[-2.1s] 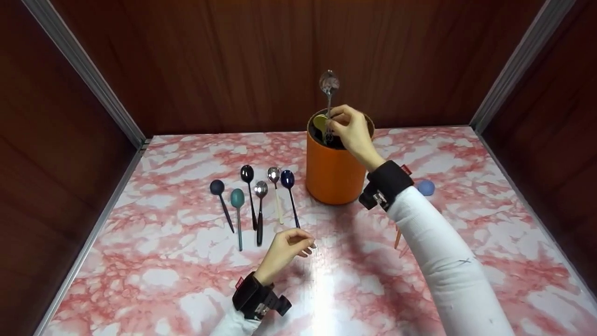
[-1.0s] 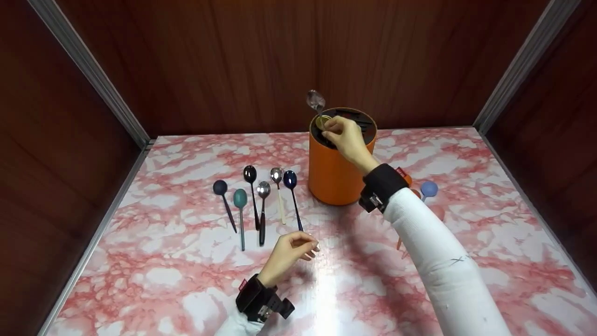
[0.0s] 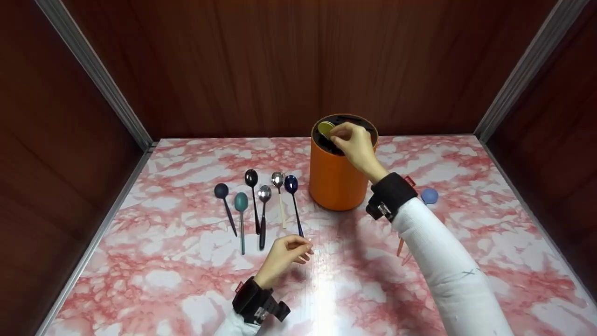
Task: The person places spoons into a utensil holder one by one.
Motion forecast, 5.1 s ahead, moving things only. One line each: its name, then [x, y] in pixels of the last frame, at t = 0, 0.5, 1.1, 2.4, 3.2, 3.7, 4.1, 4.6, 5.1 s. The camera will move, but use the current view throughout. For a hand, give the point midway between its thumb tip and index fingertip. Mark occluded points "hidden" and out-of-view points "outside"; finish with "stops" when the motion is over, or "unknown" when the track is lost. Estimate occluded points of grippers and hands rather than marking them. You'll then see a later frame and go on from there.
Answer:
steel spoon with dark handle: [263, 217] [263, 217] [263, 217] [263, 217] [263, 217] [265, 207] [265, 217] [272, 206] [296, 196]
left hand: [316, 242] [311, 238] [304, 232] [274, 206] [266, 206] [266, 208] [270, 203] [280, 185] [301, 183]
right hand: [336, 133] [335, 135] [340, 179] [368, 221] [375, 226] [374, 228] [374, 229] [370, 227] [356, 222]

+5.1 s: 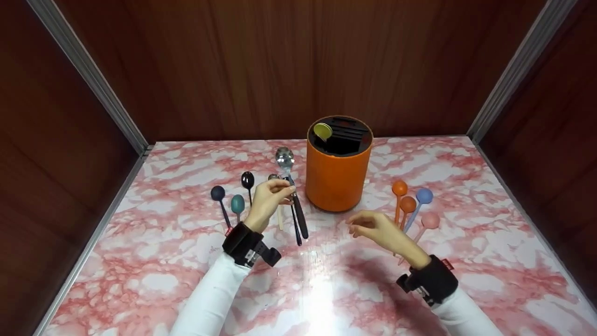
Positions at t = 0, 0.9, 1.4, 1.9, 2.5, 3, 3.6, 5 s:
steel spoon with dark handle: [294, 193] [310, 202] [313, 205] [323, 209] [322, 203] [326, 195] [335, 170] [341, 109]
left hand: [298, 184] [315, 192] [320, 195] [325, 199] [323, 200] [311, 210] [305, 221] [306, 231]
right hand: [352, 223] [333, 218] [330, 217] [329, 216] [330, 213] [336, 204] [346, 182] [346, 123]

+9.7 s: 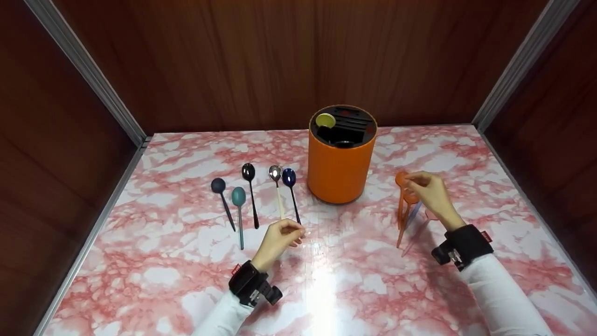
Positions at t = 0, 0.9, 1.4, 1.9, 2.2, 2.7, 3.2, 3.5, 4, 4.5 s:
dark orange plastic spoon: [406, 217] [406, 217] [406, 217] [406, 217] [406, 217] [405, 217] [407, 215] [407, 212] [406, 208] [404, 201]
right hand: [409, 175] [415, 191] [415, 198] [415, 201] [415, 203] [413, 203] [412, 198] [412, 194] [411, 190] [410, 181]

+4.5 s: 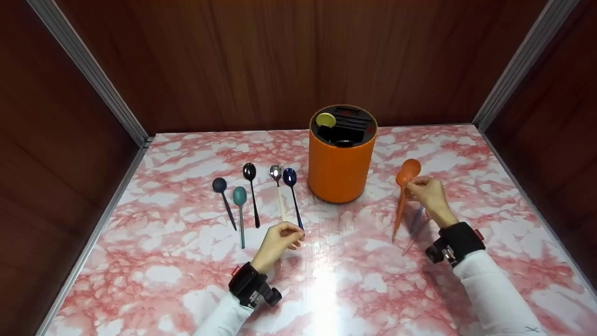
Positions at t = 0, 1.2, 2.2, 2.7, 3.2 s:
dark orange plastic spoon: [403, 199] [401, 165] [397, 147] [396, 120] [391, 99]
right hand: [410, 180] [407, 149] [404, 132] [404, 106] [400, 87]

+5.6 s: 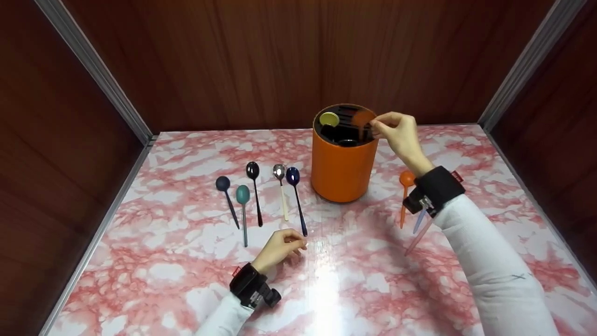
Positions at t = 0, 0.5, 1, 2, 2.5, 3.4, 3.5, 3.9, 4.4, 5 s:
dark orange plastic spoon: [362, 128] [341, 139] stops
left hand: [310, 240] [311, 240] [309, 240] [310, 238] [309, 235] [301, 217] [300, 213] [293, 197] [285, 187] [286, 187]
right hand: [377, 120] [387, 121] [396, 128] [401, 155] [394, 173] [391, 192] [391, 192] [395, 194] stops

